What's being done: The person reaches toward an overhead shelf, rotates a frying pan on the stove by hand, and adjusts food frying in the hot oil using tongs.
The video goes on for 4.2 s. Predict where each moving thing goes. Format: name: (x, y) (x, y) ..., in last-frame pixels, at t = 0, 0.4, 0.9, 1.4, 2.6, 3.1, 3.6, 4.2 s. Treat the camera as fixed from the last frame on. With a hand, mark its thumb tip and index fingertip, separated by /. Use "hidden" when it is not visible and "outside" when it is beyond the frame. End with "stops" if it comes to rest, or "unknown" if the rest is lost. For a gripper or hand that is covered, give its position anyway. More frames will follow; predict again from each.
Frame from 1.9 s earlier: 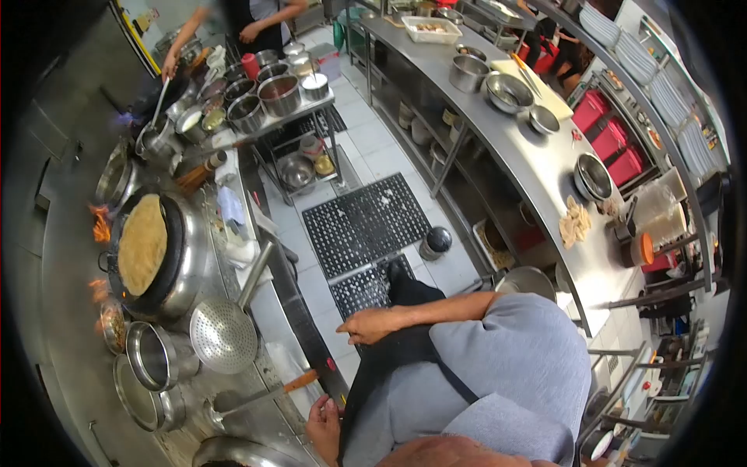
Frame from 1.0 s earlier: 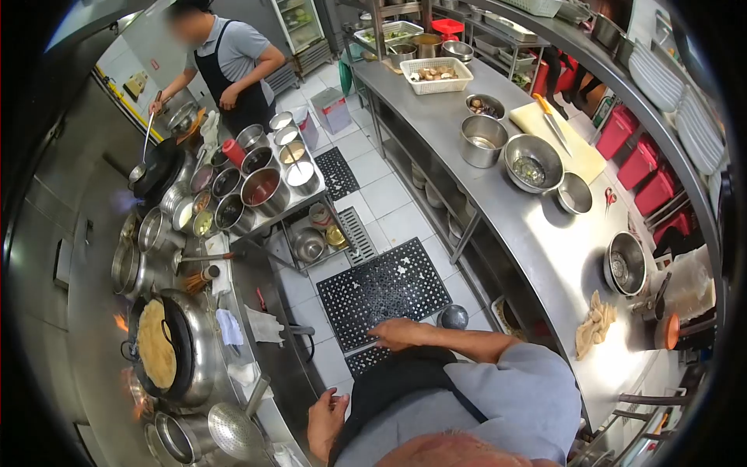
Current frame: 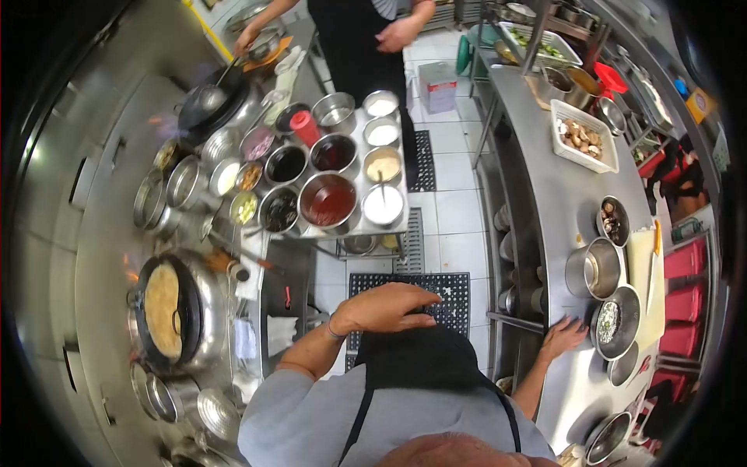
left hand: (431, 326)/(437, 301) (507, 307)/(530, 290) (678, 68)/(677, 66) unknown

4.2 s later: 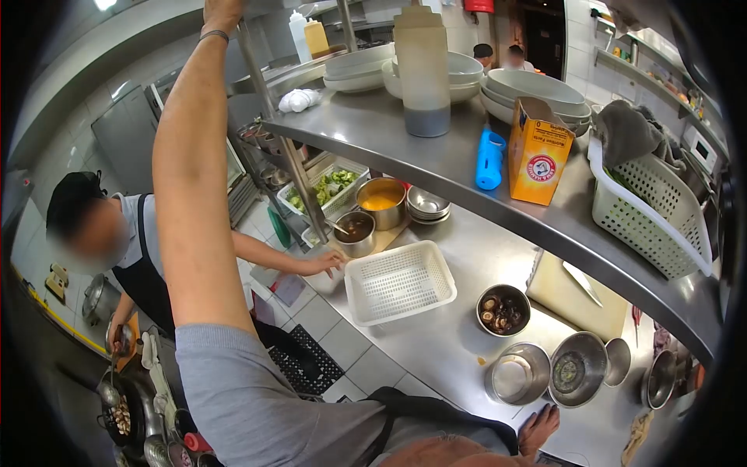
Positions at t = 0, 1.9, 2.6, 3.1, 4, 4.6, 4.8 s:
long metal tongs: hidden hidden (266, 453) outside hidden hidden hidden
left hand: outside (102, 13)/(107, 18) outside outside unknown
right hand: (536, 417)/(551, 406) (536, 412)/(550, 402) (512, 432)/(521, 416) (507, 434)/(515, 418) unknown

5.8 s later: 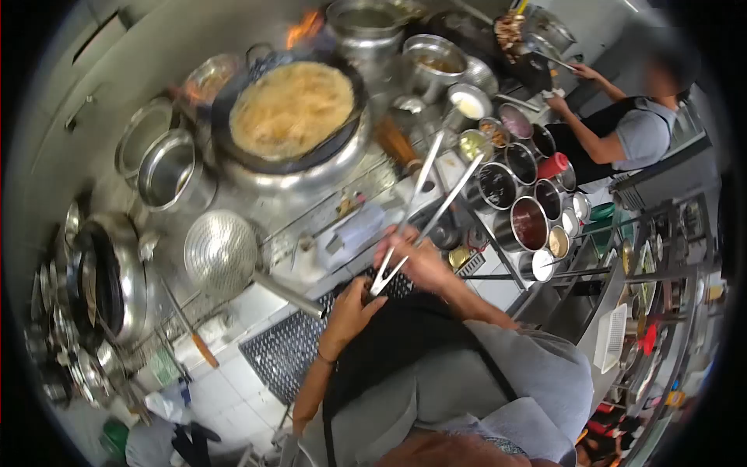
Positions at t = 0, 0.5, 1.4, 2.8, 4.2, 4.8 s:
long metal tongs: (425, 210) (473, 148) (389, 141) (459, 140) (438, 137) (432, 158)
left hand: (382, 300)/(367, 278) (331, 279)/(324, 268) (377, 290)/(363, 288) (350, 119)/(339, 123) (329, 136)/(324, 146) (330, 132)/(323, 142)
right hand: (397, 238)/(388, 233) (424, 169)/(428, 165) (336, 199)/(334, 196) (441, 185)/(441, 176) (433, 183)/(430, 180) (431, 215)/(425, 207)

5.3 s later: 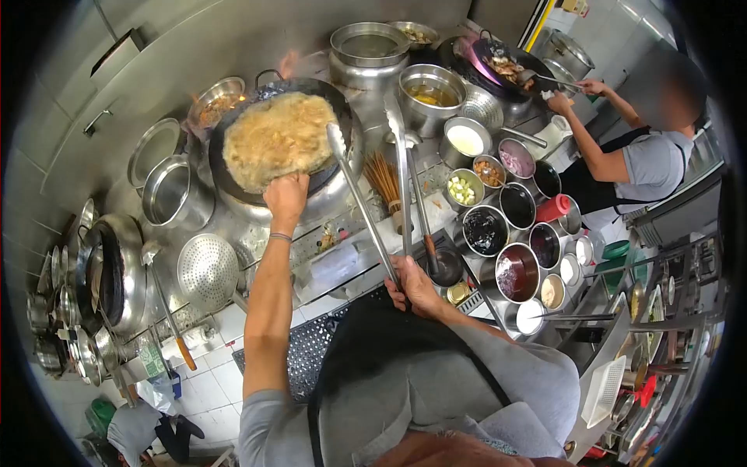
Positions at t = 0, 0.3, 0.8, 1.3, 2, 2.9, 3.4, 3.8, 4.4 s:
long metal tongs: (384, 198) (380, 196) (381, 137) (324, 133) (327, 135) (350, 181) (324, 197) (308, 217) (323, 216)
left hand: (304, 173)/(298, 184) (301, 179)/(296, 180) (354, 295)/(357, 289) (327, 321)/(327, 314) (322, 319)/(323, 313) (359, 295)/(362, 290) (357, 302)/(358, 301) (355, 306)/(356, 304) (329, 400)/(325, 398)
right hand: (404, 256)/(382, 263) (405, 249)/(387, 257) (422, 167)/(425, 151) (360, 123)/(360, 119) (353, 146)/(354, 142) (379, 230)/(384, 214) (347, 263)/(351, 245) (355, 269)/(356, 246) (365, 270)/(365, 250)

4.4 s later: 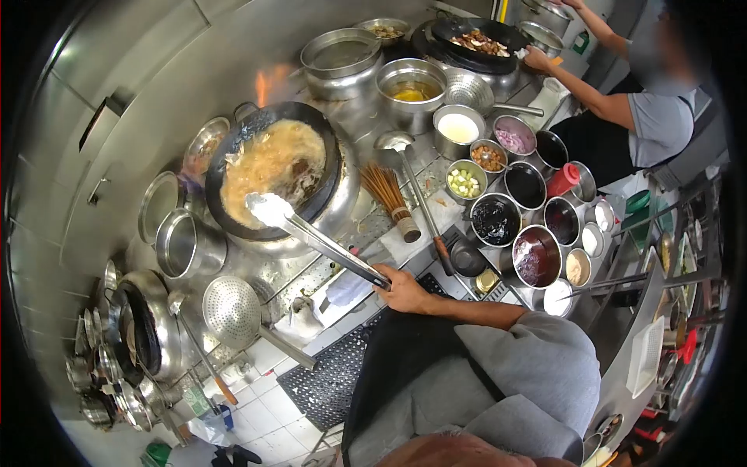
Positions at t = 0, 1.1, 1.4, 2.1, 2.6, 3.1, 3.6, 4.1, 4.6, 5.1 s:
long metal tongs: (323, 243) (369, 217) (375, 221) (370, 213) (329, 178) (345, 177) (309, 153) (258, 138) (277, 137) (256, 154)
left hand: (361, 417)/(358, 415) (345, 397)/(343, 390) (373, 301)/(387, 314) (399, 314)/(402, 320) (289, 225)/(283, 225) (295, 206)/(296, 215) (298, 206)/(298, 216) (294, 283)/(282, 269) (288, 347)/(287, 339) (295, 330)/(296, 321)
right hand: (375, 288)/(372, 268) (371, 266)/(377, 276) (370, 249)/(371, 266) (372, 257)/(378, 274) (347, 226)/(340, 237) (368, 230)/(362, 241) (343, 186)/(358, 179) (276, 149)/(282, 137) (278, 128)/(284, 115) (280, 153)/(284, 146)

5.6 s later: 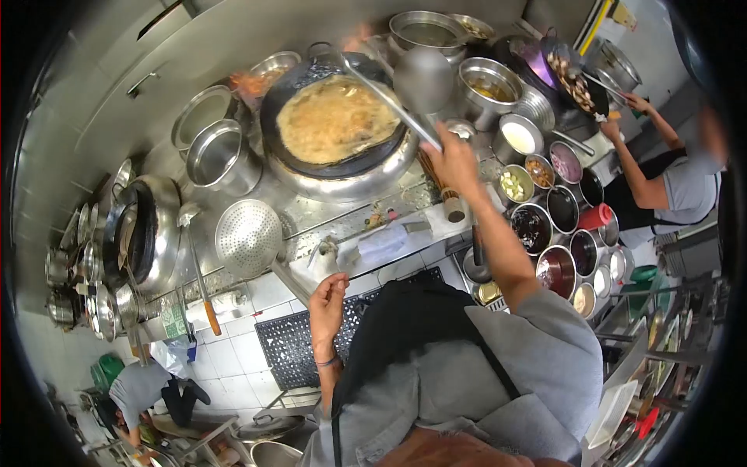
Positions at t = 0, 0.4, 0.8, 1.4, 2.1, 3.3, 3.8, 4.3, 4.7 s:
long metal tongs: (394, 107) (426, 169) (445, 198) (466, 185) (453, 182) stops
left hand: (342, 281)/(347, 276) (418, 267)/(423, 274) (438, 266)/(440, 276) (413, 224)/(414, 213) (367, 184)/(362, 160) (371, 147)/(360, 157) (371, 145)/(361, 158) (366, 149)/(357, 160) (369, 166)/(359, 156)
right hand: (424, 146)/(438, 125) (435, 208)/(423, 213) (456, 217)/(441, 226) (479, 208)/(459, 215) (472, 235)/(465, 236) (455, 276)/(452, 268) (445, 279)/(443, 270) (428, 282)/(427, 273) (426, 288)/(424, 280)

